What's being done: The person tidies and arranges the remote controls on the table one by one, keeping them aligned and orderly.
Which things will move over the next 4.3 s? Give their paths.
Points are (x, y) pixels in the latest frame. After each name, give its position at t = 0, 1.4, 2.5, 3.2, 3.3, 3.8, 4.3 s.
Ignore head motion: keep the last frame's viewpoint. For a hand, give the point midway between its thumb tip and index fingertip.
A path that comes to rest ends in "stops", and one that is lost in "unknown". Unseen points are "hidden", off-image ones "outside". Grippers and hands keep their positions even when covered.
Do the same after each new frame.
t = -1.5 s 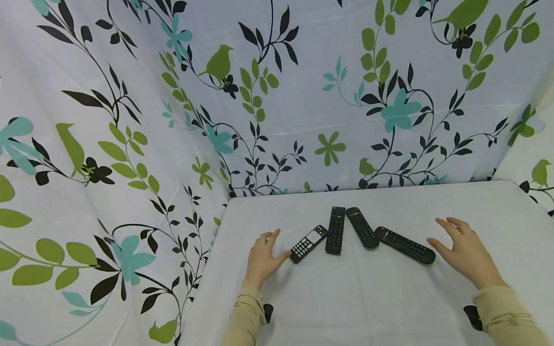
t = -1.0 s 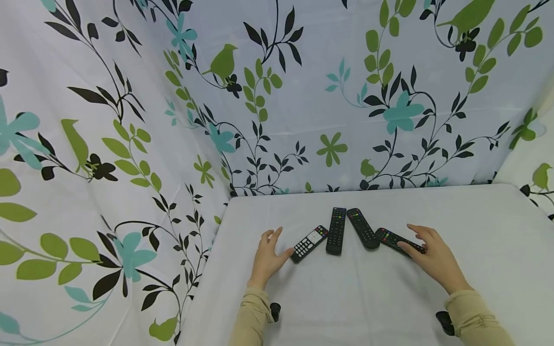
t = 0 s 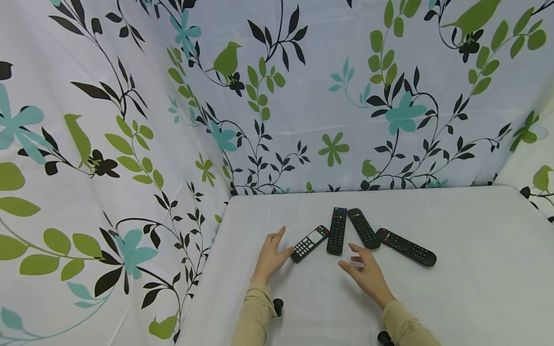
left hand: (284, 236) (290, 243) (292, 246) (293, 251) (293, 251) (295, 255) (295, 261)
right hand: (340, 252) (305, 251) (306, 249) (305, 250) (305, 250) (305, 253) (304, 257)

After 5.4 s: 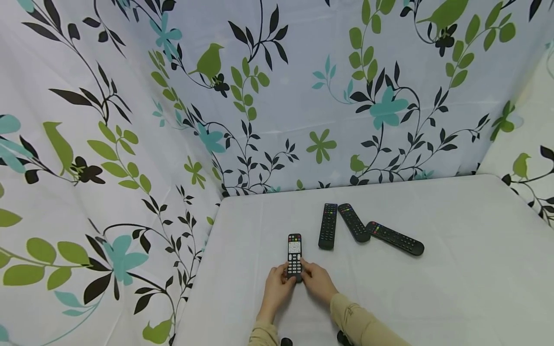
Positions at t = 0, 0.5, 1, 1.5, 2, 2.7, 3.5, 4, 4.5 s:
left hand: (287, 269) (286, 268) (285, 258) (307, 246) (314, 234) (319, 233) (319, 237) (320, 241) (319, 248)
right hand: (297, 265) (297, 264) (301, 258) (320, 241) (332, 231) (333, 230) (332, 233) (333, 238) (334, 245)

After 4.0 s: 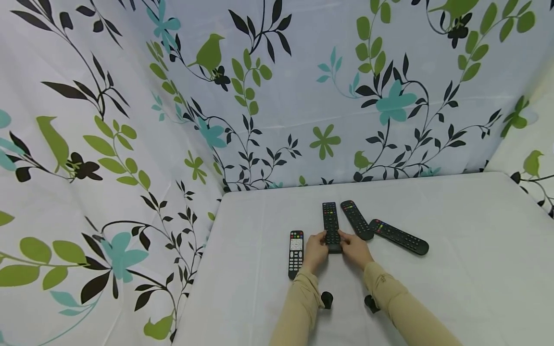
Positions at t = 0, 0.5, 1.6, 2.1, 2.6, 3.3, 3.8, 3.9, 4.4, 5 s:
rectangular black remote: (332, 227) (332, 233) (330, 249) stops
left hand: (322, 239) (322, 246) (320, 262) (319, 263) (316, 264) (316, 263) (318, 258) (319, 256) (336, 238) (352, 228)
right hand: (335, 236) (336, 243) (335, 259) (334, 260) (331, 261) (332, 259) (336, 254) (337, 252) (352, 229) (369, 214)

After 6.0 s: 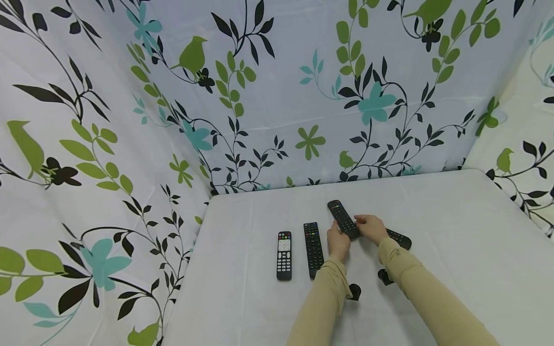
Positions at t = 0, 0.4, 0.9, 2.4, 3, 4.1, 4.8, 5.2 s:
short rounded black remote: (344, 219) (343, 220) (344, 223) (344, 239) stops
left hand: (334, 227) (335, 228) (335, 231) (336, 247) (334, 251) (333, 252) (342, 243) (353, 236)
right hand: (352, 220) (350, 224) (350, 228) (350, 246) (349, 250) (349, 249) (359, 236) (364, 222)

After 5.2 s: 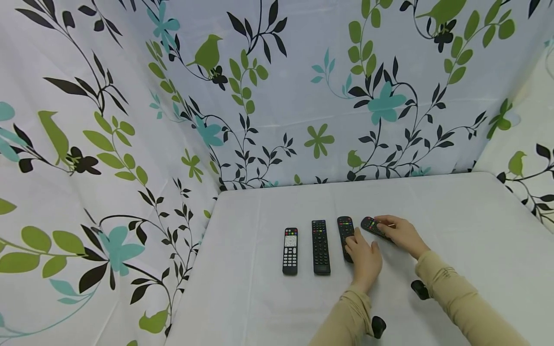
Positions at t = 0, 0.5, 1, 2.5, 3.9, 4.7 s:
left hand: (360, 233) (373, 230) (383, 237) (382, 240) (376, 244) (374, 245)
right hand: (371, 220) (385, 218) (394, 223) (395, 234) (390, 240) (388, 243)

